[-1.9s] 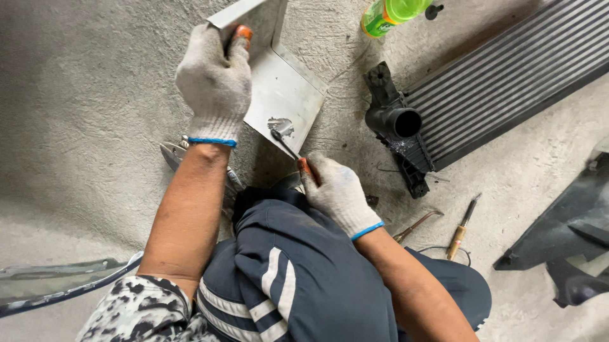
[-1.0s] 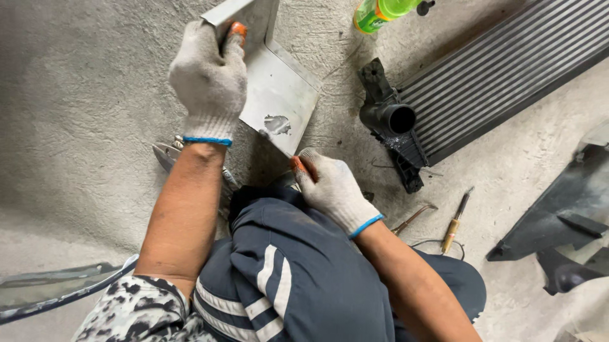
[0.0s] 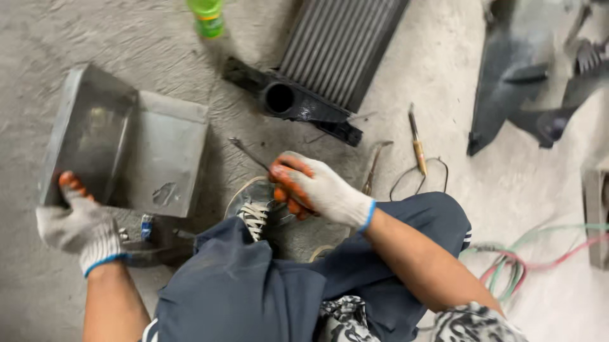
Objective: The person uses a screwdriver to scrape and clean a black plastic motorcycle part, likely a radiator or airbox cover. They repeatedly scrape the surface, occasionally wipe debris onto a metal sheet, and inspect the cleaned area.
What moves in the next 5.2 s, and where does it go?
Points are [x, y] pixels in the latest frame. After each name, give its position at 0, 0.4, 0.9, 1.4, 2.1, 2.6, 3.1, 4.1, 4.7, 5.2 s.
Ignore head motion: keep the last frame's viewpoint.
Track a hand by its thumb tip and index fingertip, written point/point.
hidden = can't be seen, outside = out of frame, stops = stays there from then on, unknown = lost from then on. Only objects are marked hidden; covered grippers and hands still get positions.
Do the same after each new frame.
bent sheet-metal tray: [128, 144] [129, 103] stops
yellow-handled screwdriver: [273, 173] [413, 188] [444, 208] [458, 194] [410, 165] [416, 148] [423, 144] [461, 148] [444, 151] [458, 139]
finned intercooler with black plastic end tank: [333, 55] [333, 55] [405, 44] outside outside outside outside outside outside outside
left hand: [66, 172]/[68, 178] [228, 175]/[187, 137] [335, 78]/[313, 54] [495, 23]/outside [494, 20]/outside [488, 18]/outside [494, 14]/outside [494, 21]/outside [490, 23]/outside [476, 29]/outside
right hand: [277, 172]/[274, 181] [420, 195]/[406, 179] [463, 211]/[431, 193] [470, 206]/[453, 180] [409, 166]/[410, 157] [413, 156]/[430, 142] [414, 161]/[437, 142] [447, 178]/[471, 147] [434, 175]/[433, 173] [440, 166]/[461, 149]

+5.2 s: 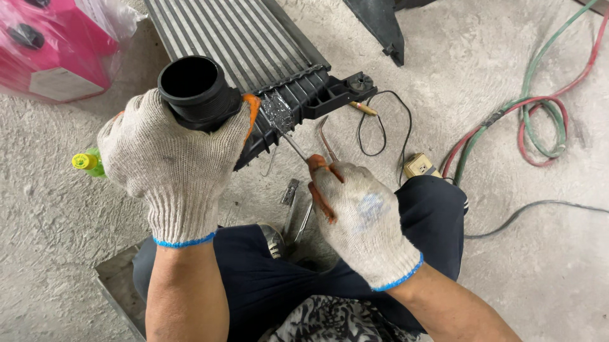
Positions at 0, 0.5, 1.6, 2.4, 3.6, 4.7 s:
yellow-handled screwdriver: [308, 161] [347, 182] [322, 54] [341, 64] [371, 16] outside
finned intercooler with black plastic end tank: [243, 48] [246, 36] outside outside outside outside
left hand: [244, 102]/[185, 107] [224, 81]/[176, 79] outside outside outside outside
right hand: [314, 188]/[316, 165] [344, 203]/[350, 173] [331, 74]/[334, 54] [341, 80]/[349, 64] [399, 40]/[382, 11] outside

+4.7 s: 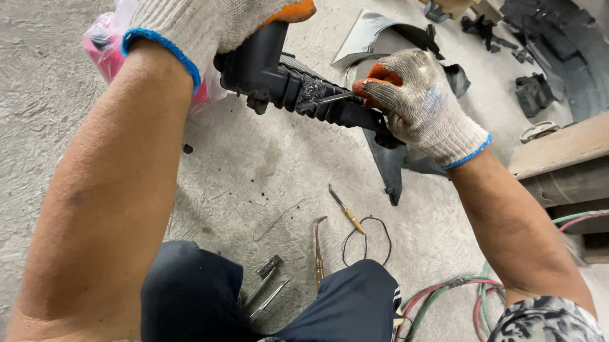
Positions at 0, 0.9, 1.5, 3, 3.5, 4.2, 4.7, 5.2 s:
yellow-handled screwdriver: [350, 95] [389, 91] [353, 106] [382, 96] [361, 95] [333, 76] [322, 93] [324, 89]
left hand: [277, 10]/[241, 18] [290, 4]/[245, 16] unknown
right hand: [373, 101]/[358, 89] [413, 92]/[390, 78] [362, 124]/[354, 100] [390, 111]/[397, 99] [366, 100]/[395, 88] [347, 79]/[357, 48] [339, 81]/[343, 58] [338, 86]/[348, 50]

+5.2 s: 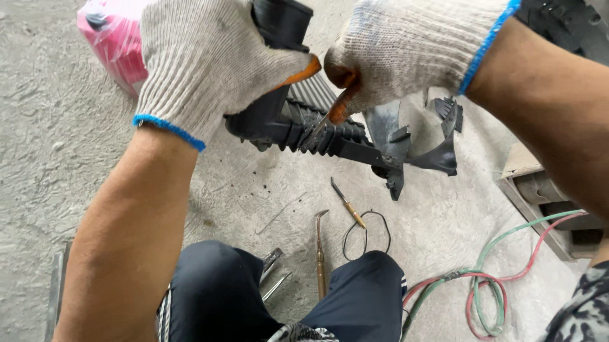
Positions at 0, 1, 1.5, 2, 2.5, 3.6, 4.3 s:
yellow-handled screwdriver: [326, 119] [366, 123] [334, 126] [349, 95] [376, 133] [374, 101] [363, 124]
finned intercooler with black plastic end tank: [306, 106] [310, 104] [309, 102] [313, 106] [308, 90] [306, 86] [298, 87]
left hand: [305, 64]/[256, 28] [306, 58]/[257, 11] [306, 62]/[253, 18] [306, 62]/[255, 12] [302, 44]/[252, 16] [295, 24]/[247, 10] [292, 16]/[241, 15]
right hand: [342, 118]/[355, 77] [385, 128]/[373, 107] [351, 115]/[355, 100] [368, 88]/[375, 71] [384, 143]/[398, 127] [382, 113]/[380, 87] [366, 131]/[399, 130]

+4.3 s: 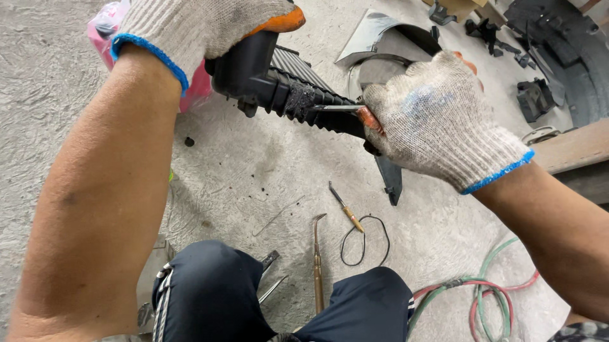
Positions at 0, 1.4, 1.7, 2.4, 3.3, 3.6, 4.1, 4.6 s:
yellow-handled screwdriver: [356, 108] [357, 104] [358, 102] [369, 84] [349, 109] [414, 39] [370, 171] [345, 169]
finned intercooler with black plastic end tank: [295, 78] hidden hidden [296, 78] [298, 96] [299, 90] [305, 84] [305, 82]
right hand: [359, 114]/[389, 113] [371, 116]/[370, 94] [374, 111]/[373, 94] [382, 96]/[379, 72] [358, 121]/[361, 96] [421, 60]/[426, 40] [359, 184]/[362, 174] [339, 175]/[346, 171]

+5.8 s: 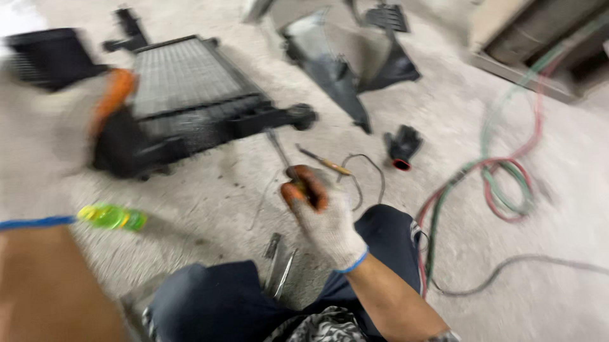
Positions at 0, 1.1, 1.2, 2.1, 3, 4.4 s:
yellow-handled screwdriver: [290, 171] [266, 199] [263, 207] [250, 199] [253, 191] [261, 180]
finned intercooler with black plastic end tank: hidden [144, 113] [146, 116] [146, 123] [139, 102] [131, 105]
right hand: [282, 190]/[286, 175] [263, 211]/[264, 208] [260, 215]/[263, 207] [248, 211]/[252, 194] [250, 206]/[254, 186] [262, 184]/[262, 185]

